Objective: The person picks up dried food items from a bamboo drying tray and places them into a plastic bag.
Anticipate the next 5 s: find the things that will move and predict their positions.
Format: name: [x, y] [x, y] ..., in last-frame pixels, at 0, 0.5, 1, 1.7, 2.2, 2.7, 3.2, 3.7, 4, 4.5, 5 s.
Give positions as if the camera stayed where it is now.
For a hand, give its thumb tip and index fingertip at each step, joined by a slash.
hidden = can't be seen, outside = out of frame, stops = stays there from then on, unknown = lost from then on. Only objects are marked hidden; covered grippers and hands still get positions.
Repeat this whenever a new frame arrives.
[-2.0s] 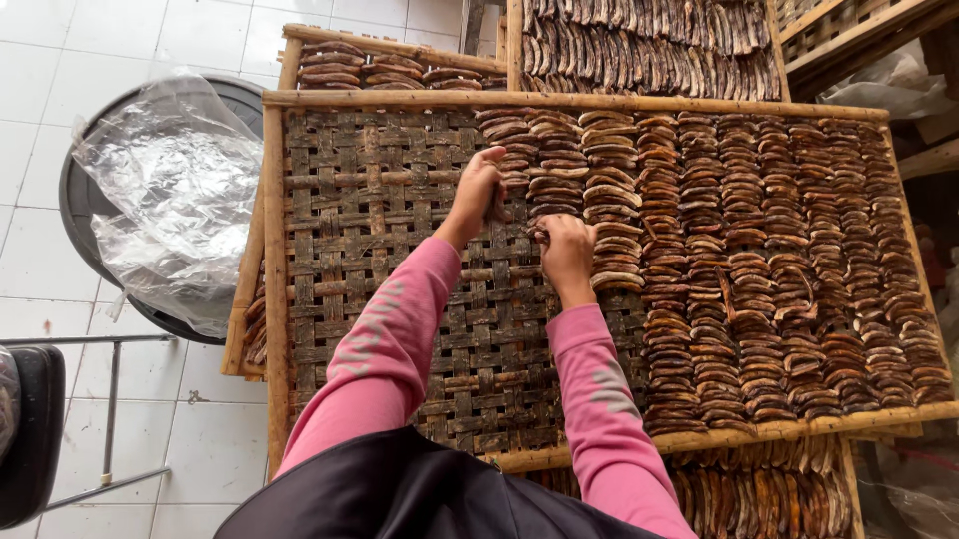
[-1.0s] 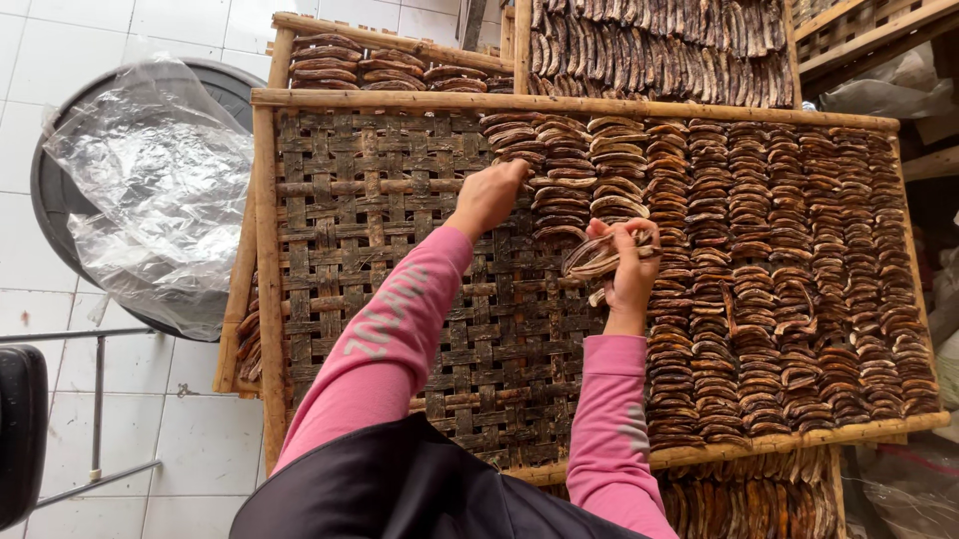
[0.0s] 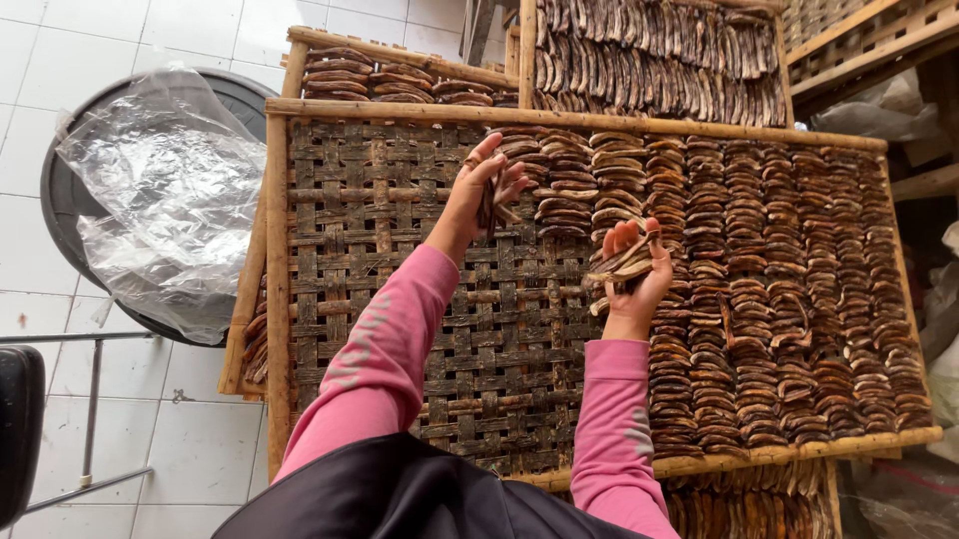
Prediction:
clear plastic bag of dried banana slices: hidden hidden outside outside outside outside outside outside outside outside [100, 455]
handful of dried banana slices: [623, 262] [564, 241] [578, 264] outside [162, 499] [210, 405] [177, 393] [148, 436] outside outside outside
small bunch of dried banana slices: [493, 202] [493, 204] [393, 252] [187, 426] [77, 518] [195, 434] [120, 491] outside outside outside hidden
left hand: [497, 156]/[498, 135] [511, 199]/[512, 175] [388, 269]/[366, 239] outside outside [254, 414]/[248, 412] [256, 421]/[250, 419] [95, 517]/[108, 505] outside outside outside
right hand: [659, 240]/[651, 228] [559, 245]/[554, 231] [568, 252]/[572, 241] outside [149, 462]/[143, 461] [202, 380]/[197, 378] [164, 373]/[161, 371] [119, 397]/[114, 398] outside outside outside

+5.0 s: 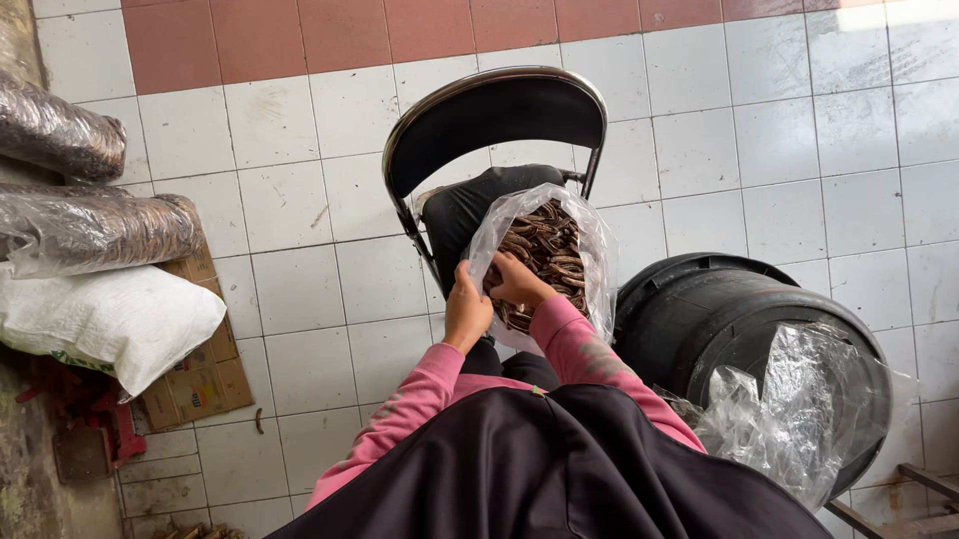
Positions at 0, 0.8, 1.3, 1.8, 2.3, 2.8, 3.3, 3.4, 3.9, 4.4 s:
clear plastic bag of dried banana slices: [539, 265] [543, 278] [606, 186] stops
left hand: [479, 293]/[461, 256] [482, 300]/[464, 257] [498, 320]/[470, 278] [601, 420]/[627, 386] outside outside outside outside outside outside
right hand: [493, 291]/[481, 256] [490, 278]/[512, 240] [500, 298]/[515, 262] [590, 411]/[591, 395] outside outside outside outside outside outside

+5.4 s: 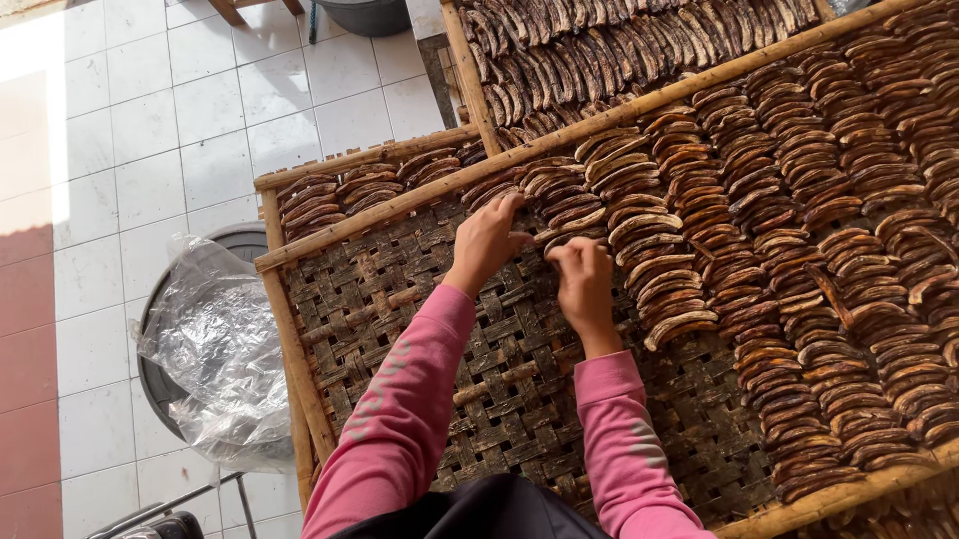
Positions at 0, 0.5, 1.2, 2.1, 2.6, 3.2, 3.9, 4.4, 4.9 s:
handful of dark dried banana slices: [569, 244] [563, 237] [620, 274] [546, 201] [494, 194] [365, 461] outside outside outside
few curved dried banana slices: [494, 195] [494, 195] [501, 192] [456, 199] [415, 266] outside hidden hidden hidden
left hand: [533, 239]/[519, 195] [489, 272]/[478, 236] [500, 203]/[503, 186] [442, 217]/[430, 195] [404, 283]/[390, 261] [300, 518]/[261, 501] outside outside outside
right hand: [559, 255]/[555, 251] [552, 253]/[541, 247] [611, 251]/[615, 239] [525, 202]/[536, 204] [475, 200]/[468, 198] [345, 417]/[344, 417] outside outside outside

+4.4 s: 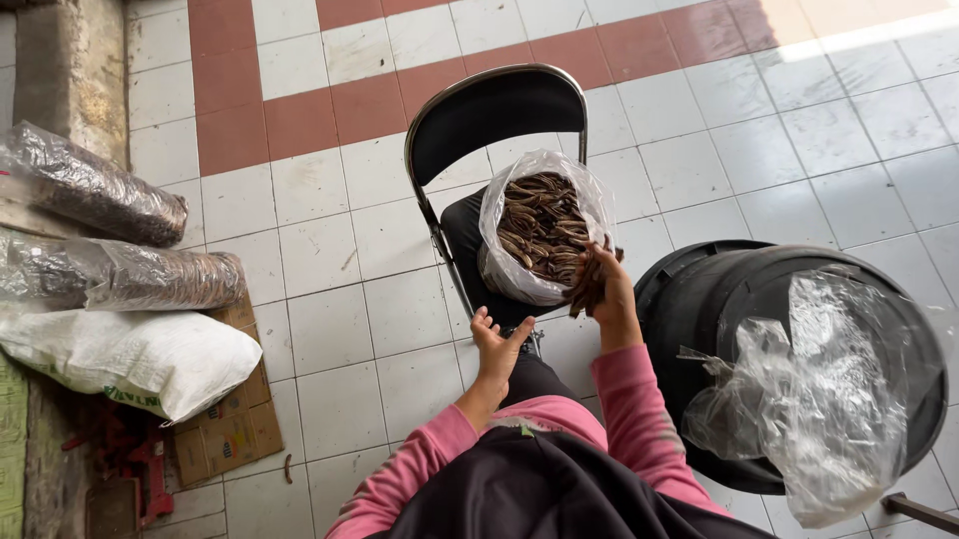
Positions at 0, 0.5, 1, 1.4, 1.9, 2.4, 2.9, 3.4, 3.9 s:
clear plastic bag of dried banana slices: [544, 228] [519, 221] [528, 211] [526, 217] [540, 207] stops
handful of dark dried banana slices: [590, 280] [511, 234] hidden hidden hidden hidden hidden hidden hidden
left hand: [531, 320]/[484, 308] [494, 289]/[470, 282] [500, 286]/[476, 268] [493, 277]/[466, 263] [514, 310]/[489, 297] [622, 475]/[635, 450] outside/[658, 508] outside [739, 526]/[746, 457]
right hand: [598, 249]/[589, 245] [493, 239]/[503, 221] [484, 219]/[509, 188] [486, 214]/[506, 190] [719, 314]/[697, 301] outside outside outside outside

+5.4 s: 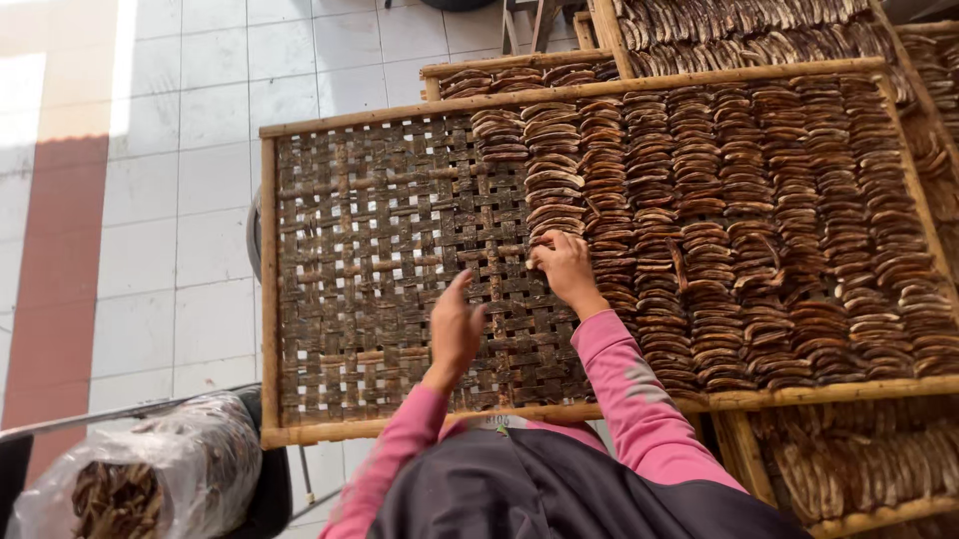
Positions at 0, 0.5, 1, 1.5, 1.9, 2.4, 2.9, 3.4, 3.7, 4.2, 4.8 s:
bundle of long dried banana slices: [551, 247] [554, 254] [521, 254] [616, 276] [538, 243] [552, 241] [552, 249] [534, 229] [613, 271] [628, 292] [542, 215]
small bundle of dried banana slices: hidden hidden hidden [505, 239] [478, 212] [460, 260] [471, 261] [458, 263] [511, 223] [503, 271] [465, 233]
left hand: [481, 307]/[464, 273] [551, 275]/[536, 242] [484, 243]/[471, 234] [508, 241]/[507, 229] [467, 216]/[442, 192] [452, 227]/[449, 220] [465, 237]/[464, 228] [470, 238]/[455, 225] [534, 216]/[521, 203] [529, 262]/[501, 232] [436, 204]/[458, 196]
right hand: [538, 262]/[533, 258] [555, 258]/[561, 247] [520, 258]/[515, 255] [638, 256]/[633, 256] [531, 245]/[529, 238] [559, 218]/[555, 213] [557, 219]/[551, 220] [522, 223]/[522, 225] [633, 236]/[626, 238] [639, 266]/[636, 267] [525, 220]/[524, 209]

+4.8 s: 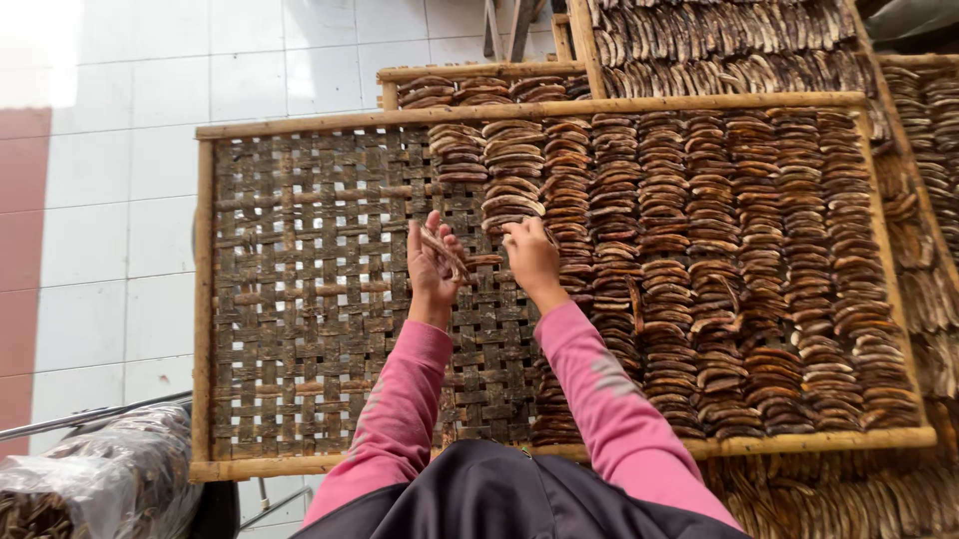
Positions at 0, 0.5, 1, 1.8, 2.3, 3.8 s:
bundle of long dried banana slices: [524, 237] [528, 246] [516, 277] [555, 273] [528, 219] [512, 205]
small bundle of dried banana slices: [444, 255] [457, 261] [461, 264] [477, 235] [429, 233] [451, 203]
left hand: [413, 223]/[437, 215] [440, 220]/[445, 225] [421, 218]/[430, 219] [495, 236]/[470, 221] [416, 223]/[407, 195] [455, 215]/[450, 193]
right hand: [508, 241]/[506, 229] [516, 241]/[515, 239] [498, 265]/[496, 255] [545, 260]/[545, 262] [506, 227]/[513, 214] [516, 201]/[519, 200]

